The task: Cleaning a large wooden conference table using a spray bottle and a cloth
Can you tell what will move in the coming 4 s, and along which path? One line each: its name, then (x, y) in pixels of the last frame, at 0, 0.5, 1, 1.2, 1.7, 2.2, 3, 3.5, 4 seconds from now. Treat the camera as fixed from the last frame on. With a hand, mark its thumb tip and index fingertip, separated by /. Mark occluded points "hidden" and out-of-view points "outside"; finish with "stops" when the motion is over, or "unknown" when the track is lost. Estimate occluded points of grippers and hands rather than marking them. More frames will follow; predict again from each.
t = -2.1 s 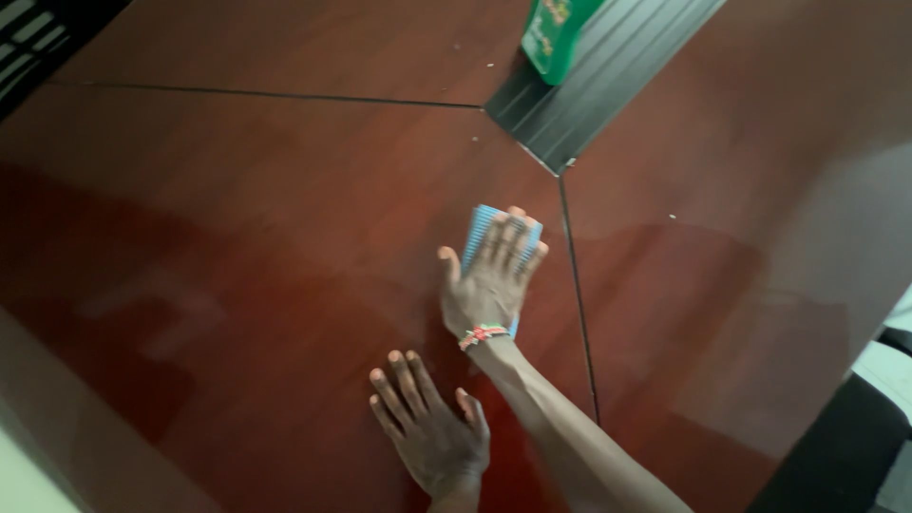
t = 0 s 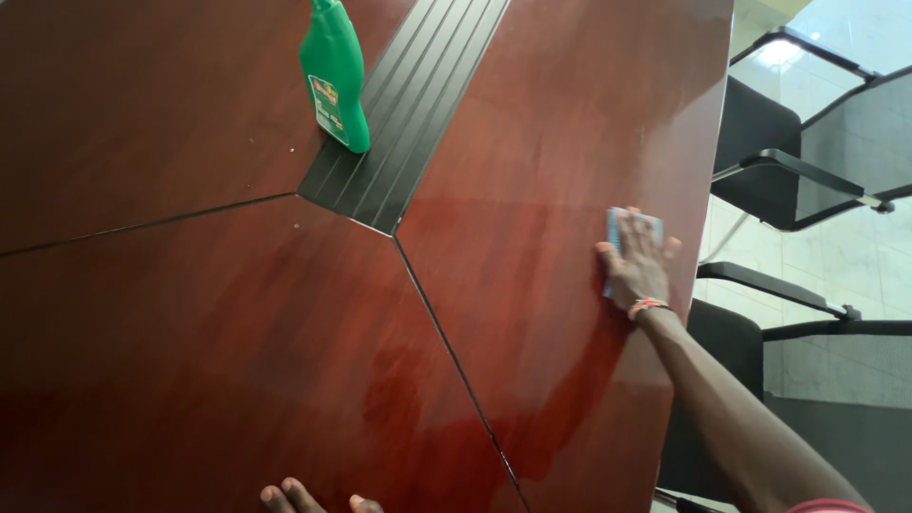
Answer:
folded blue cloth: (633, 248) (659, 341) (496, 263) (378, 256) (166, 447) outside outside outside outside
right hand: (599, 248)/(618, 217) (648, 319)/(689, 315) (458, 258)/(508, 235) (324, 268)/(374, 228) (165, 508)/(114, 457) outside outside outside outside

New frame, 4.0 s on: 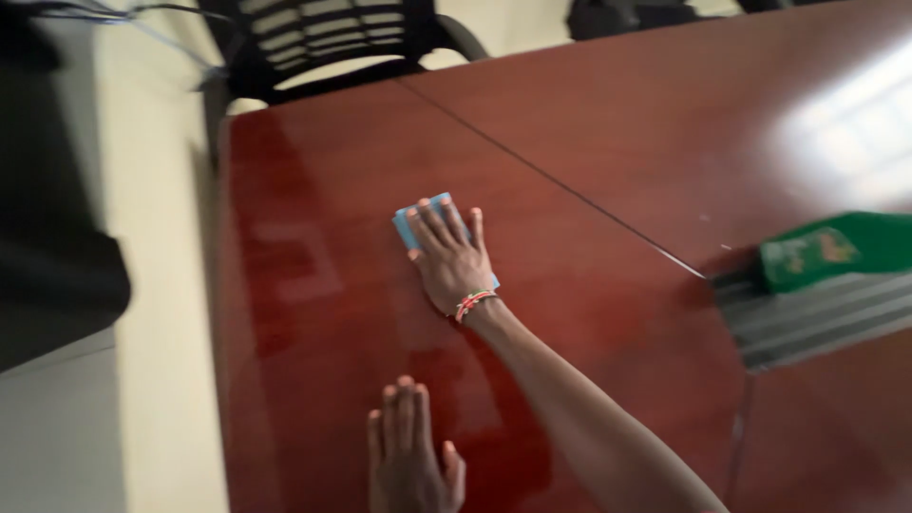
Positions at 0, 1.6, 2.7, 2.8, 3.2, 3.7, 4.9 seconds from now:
folded blue cloth: (443, 247) (614, 231) (505, 228) (503, 227) (446, 188) (368, 156) (506, 98)
left hand: (454, 450)/(420, 385) (438, 413)/(431, 397) (405, 313)/(375, 257) (405, 309)/(375, 255) (407, 311)/(372, 254) (392, 319)/(369, 259) unknown
right hand: (414, 253)/(411, 213) (590, 217)/(620, 198) (461, 227)/(487, 189) (461, 216)/(493, 176) (398, 180)/(430, 142) (335, 165)/(324, 129) (461, 73)/(500, 56)

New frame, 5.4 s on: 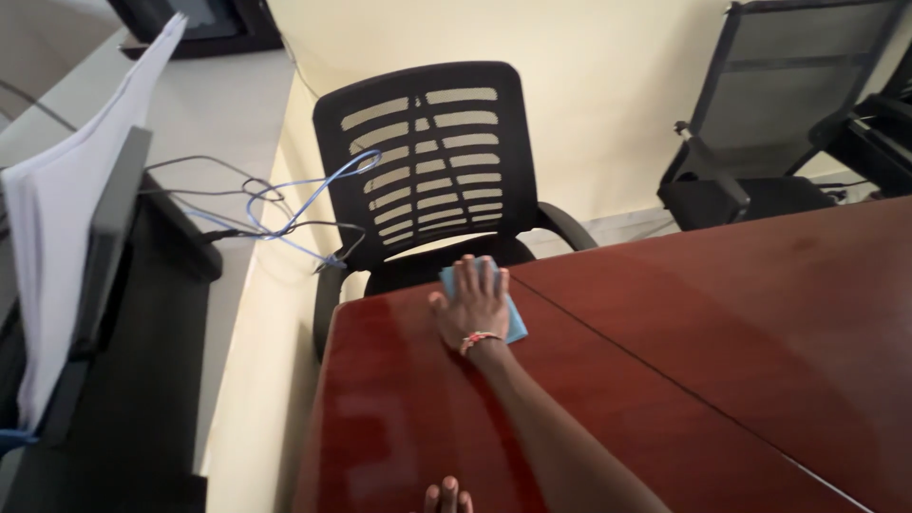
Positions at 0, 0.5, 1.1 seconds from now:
folded blue cloth: (482, 302) (363, 389) (673, 340)
right hand: (431, 295)/(460, 262) (323, 419)/(316, 369) (627, 373)/(612, 326)

